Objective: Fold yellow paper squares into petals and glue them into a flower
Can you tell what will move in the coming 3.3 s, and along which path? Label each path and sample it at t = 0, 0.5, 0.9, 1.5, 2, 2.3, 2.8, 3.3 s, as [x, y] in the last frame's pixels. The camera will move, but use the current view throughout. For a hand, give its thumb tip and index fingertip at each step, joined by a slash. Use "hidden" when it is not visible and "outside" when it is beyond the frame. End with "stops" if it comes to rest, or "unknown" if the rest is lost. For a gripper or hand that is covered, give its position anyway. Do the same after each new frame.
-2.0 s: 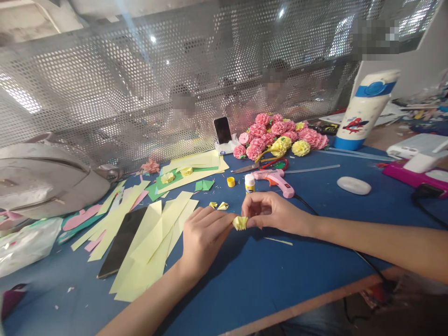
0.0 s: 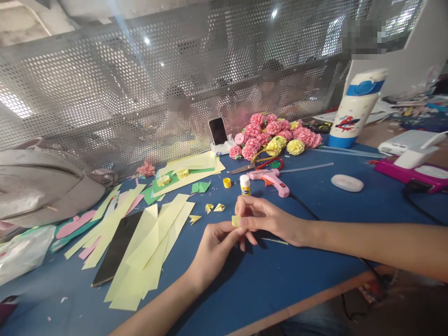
left hand: [249, 227]/[256, 243] [247, 224]/[246, 239] [247, 225]/[244, 244] [250, 232]/[245, 249] [251, 233]/[251, 241] [248, 230]/[257, 240] [252, 234]/[256, 241] [244, 226]/[247, 246]

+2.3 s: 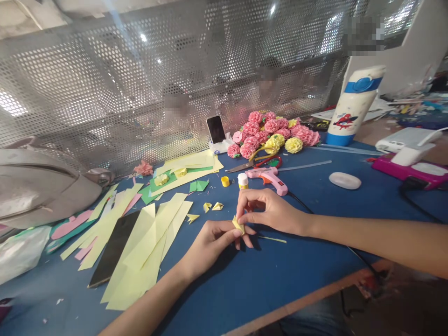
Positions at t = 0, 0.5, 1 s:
left hand: [246, 228]/[255, 239] [250, 233]/[254, 240] [242, 225]/[245, 245]

